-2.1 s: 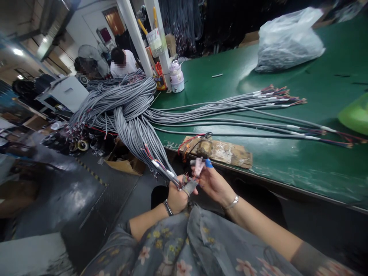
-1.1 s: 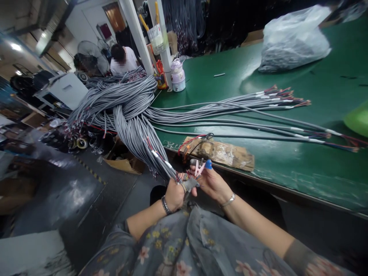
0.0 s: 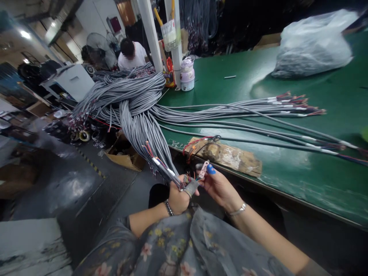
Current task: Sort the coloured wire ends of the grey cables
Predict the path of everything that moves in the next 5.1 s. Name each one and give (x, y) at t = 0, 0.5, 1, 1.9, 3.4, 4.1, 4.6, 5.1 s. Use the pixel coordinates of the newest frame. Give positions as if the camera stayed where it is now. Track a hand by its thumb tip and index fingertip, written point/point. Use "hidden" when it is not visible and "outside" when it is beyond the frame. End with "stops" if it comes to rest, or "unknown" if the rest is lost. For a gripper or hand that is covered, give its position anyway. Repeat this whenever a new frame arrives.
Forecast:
left hand: (198, 179)/(196, 189) (201, 181)/(198, 192) (198, 183)/(195, 195) (200, 186)/(193, 197) (203, 179)/(201, 193) (200, 184)/(198, 197) (192, 177)/(191, 188) (196, 177)/(196, 187)
right hand: (206, 165)/(201, 171) (209, 163)/(198, 169) (217, 165)/(199, 168) (194, 182)/(193, 184) (206, 161)/(197, 168) (199, 184)/(200, 185) (208, 169)/(202, 174) (206, 161)/(197, 167)

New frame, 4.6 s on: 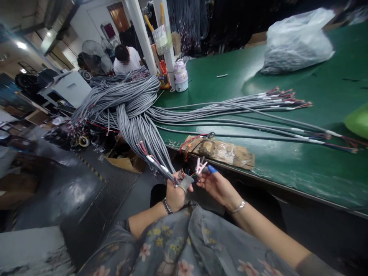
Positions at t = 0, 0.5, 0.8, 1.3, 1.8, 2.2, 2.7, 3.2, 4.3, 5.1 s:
bunch of grey cables with coloured wire ends: (170, 176) (174, 174) (175, 175) (174, 174) (174, 176) (174, 178) (175, 176) stops
left hand: (190, 175)/(190, 185) (193, 174)/(194, 184) (196, 176)/(195, 188) (195, 176)/(194, 188) (195, 178)/(193, 189) (195, 181)/(192, 191) (200, 184)/(197, 196) (200, 181)/(196, 194) (200, 176)/(200, 192) (196, 175)/(197, 187)
right hand: (205, 166)/(199, 171) (202, 159)/(194, 164) (202, 158)/(196, 163) (202, 158)/(195, 164) (197, 179)/(195, 179) (194, 180)/(195, 181) (194, 181)/(197, 183) (192, 179)/(191, 179) (204, 157)/(195, 165) (203, 157)/(193, 165)

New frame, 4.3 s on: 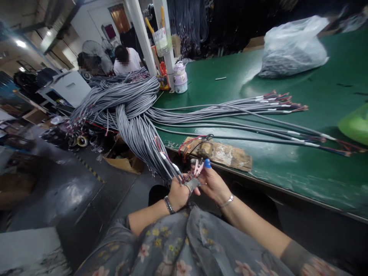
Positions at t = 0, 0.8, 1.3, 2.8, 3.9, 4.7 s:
bunch of grey cables with coloured wire ends: (175, 172) (174, 174) (175, 175) (171, 178) (171, 183) (142, 189)
left hand: (198, 177)/(198, 193) (195, 176)/(195, 188) (198, 177)/(197, 191) (196, 182)/(196, 179) (198, 200)/(203, 196) (157, 188)/(166, 185)
right hand: (203, 158)/(193, 166) (202, 159)/(191, 166) (202, 159)/(194, 164) (201, 158)/(192, 162) (196, 196)/(196, 195) (227, 200)/(227, 205)

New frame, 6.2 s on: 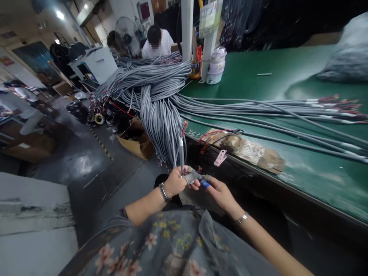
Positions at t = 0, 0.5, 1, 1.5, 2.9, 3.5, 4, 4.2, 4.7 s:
bunch of grey cables with coloured wire ends: (182, 164) (180, 161) (184, 165) (191, 165) (186, 164) (194, 155) (196, 154) (195, 154) (192, 157)
left hand: (202, 174)/(196, 179) (194, 174)/(188, 178) (207, 178)/(200, 188) (216, 184)/(204, 187) (209, 176)/(201, 185) (222, 172)/(212, 180) (221, 173)/(212, 179) (221, 173)/(211, 179) (221, 170)/(213, 178)
right hand: (201, 181)/(197, 182) (189, 170)/(191, 173) (204, 173)/(205, 176) (205, 174)/(205, 177) (210, 169)/(209, 175) (225, 156)/(217, 165) (228, 150)/(215, 155) (235, 152)/(214, 155) (226, 152)/(215, 157)

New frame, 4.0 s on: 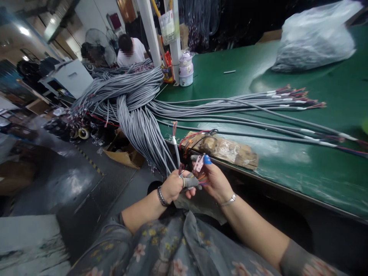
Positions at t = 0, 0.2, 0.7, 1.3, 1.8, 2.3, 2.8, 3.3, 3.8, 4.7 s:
bunch of grey cables with coloured wire ends: (177, 163) (176, 163) (173, 167) (172, 166) (174, 167) (170, 168) (173, 167) (169, 167) (171, 166) (173, 169)
left hand: (202, 180)/(196, 187) (201, 180)/(195, 187) (200, 177)/(196, 186) (199, 175)/(195, 185) (200, 178)/(195, 187) (197, 175)/(195, 183) (199, 176)/(194, 184) (194, 174)/(192, 182) (197, 175)/(193, 183) (198, 183)/(193, 190)
right hand: (205, 155)/(195, 160) (211, 156)/(194, 161) (204, 156)/(195, 162) (208, 155)/(194, 160) (210, 152)/(195, 160) (207, 157)/(197, 162) (207, 154)/(195, 159) (207, 156)/(197, 161) (207, 155)/(196, 161) (199, 183)/(195, 178)

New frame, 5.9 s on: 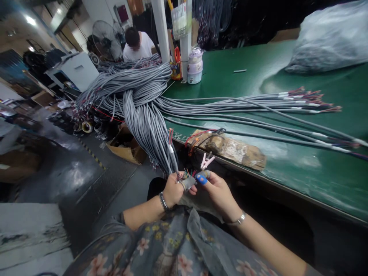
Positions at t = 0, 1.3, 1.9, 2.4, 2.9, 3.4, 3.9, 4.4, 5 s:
bunch of grey cables with coloured wire ends: (174, 165) (181, 158) (178, 159) (178, 161) (176, 160) (180, 160) (176, 163) (178, 160) (175, 163)
left hand: (197, 177)/(192, 185) (206, 175)/(199, 180) (204, 172)/(199, 179) (204, 175)/(199, 182) (202, 173)/(198, 180) (206, 172)/(201, 179) (202, 175)/(198, 182) (206, 169)/(200, 177) (199, 176)/(196, 182)
right hand: (197, 175)/(199, 181) (214, 154)/(202, 158) (210, 155)/(201, 157) (212, 154)/(203, 158) (215, 156)/(205, 161) (211, 154)/(198, 158) (211, 156)/(202, 160) (211, 157)/(198, 163) (211, 156)/(203, 158)

